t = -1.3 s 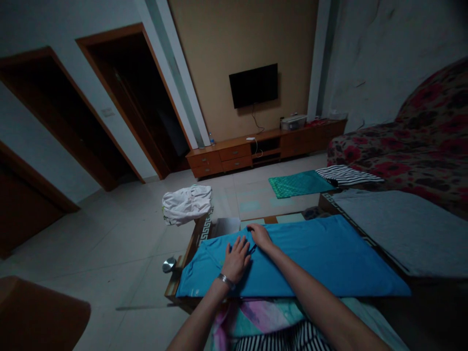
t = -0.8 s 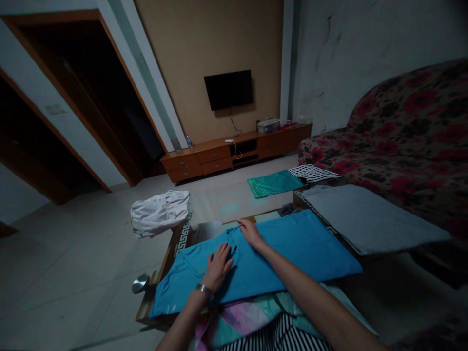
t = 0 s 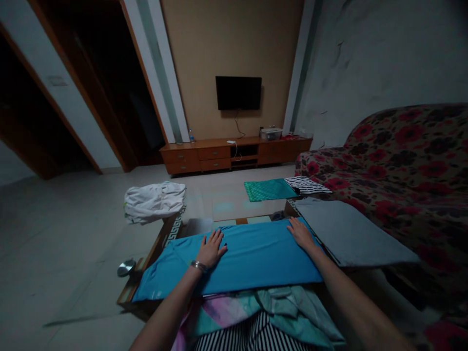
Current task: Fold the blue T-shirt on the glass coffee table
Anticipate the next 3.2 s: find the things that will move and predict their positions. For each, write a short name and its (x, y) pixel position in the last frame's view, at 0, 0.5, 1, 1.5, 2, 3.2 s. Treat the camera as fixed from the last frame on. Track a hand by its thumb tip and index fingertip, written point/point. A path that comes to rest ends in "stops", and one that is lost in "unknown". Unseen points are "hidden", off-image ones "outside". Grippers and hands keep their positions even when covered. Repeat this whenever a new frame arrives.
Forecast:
blue T-shirt: (238, 257) (251, 265) (251, 263) (251, 263) (250, 263) (245, 263)
left hand: (226, 247)/(225, 235) (214, 257)/(217, 245) (199, 279)/(199, 276) (194, 282)/(196, 279) (191, 285)/(195, 282) (163, 291)/(162, 274)
right hand: (290, 227)/(290, 219) (303, 262)/(300, 252) (236, 254)/(235, 256) (225, 251)/(224, 252) (233, 245)/(232, 248) (311, 270)/(307, 263)

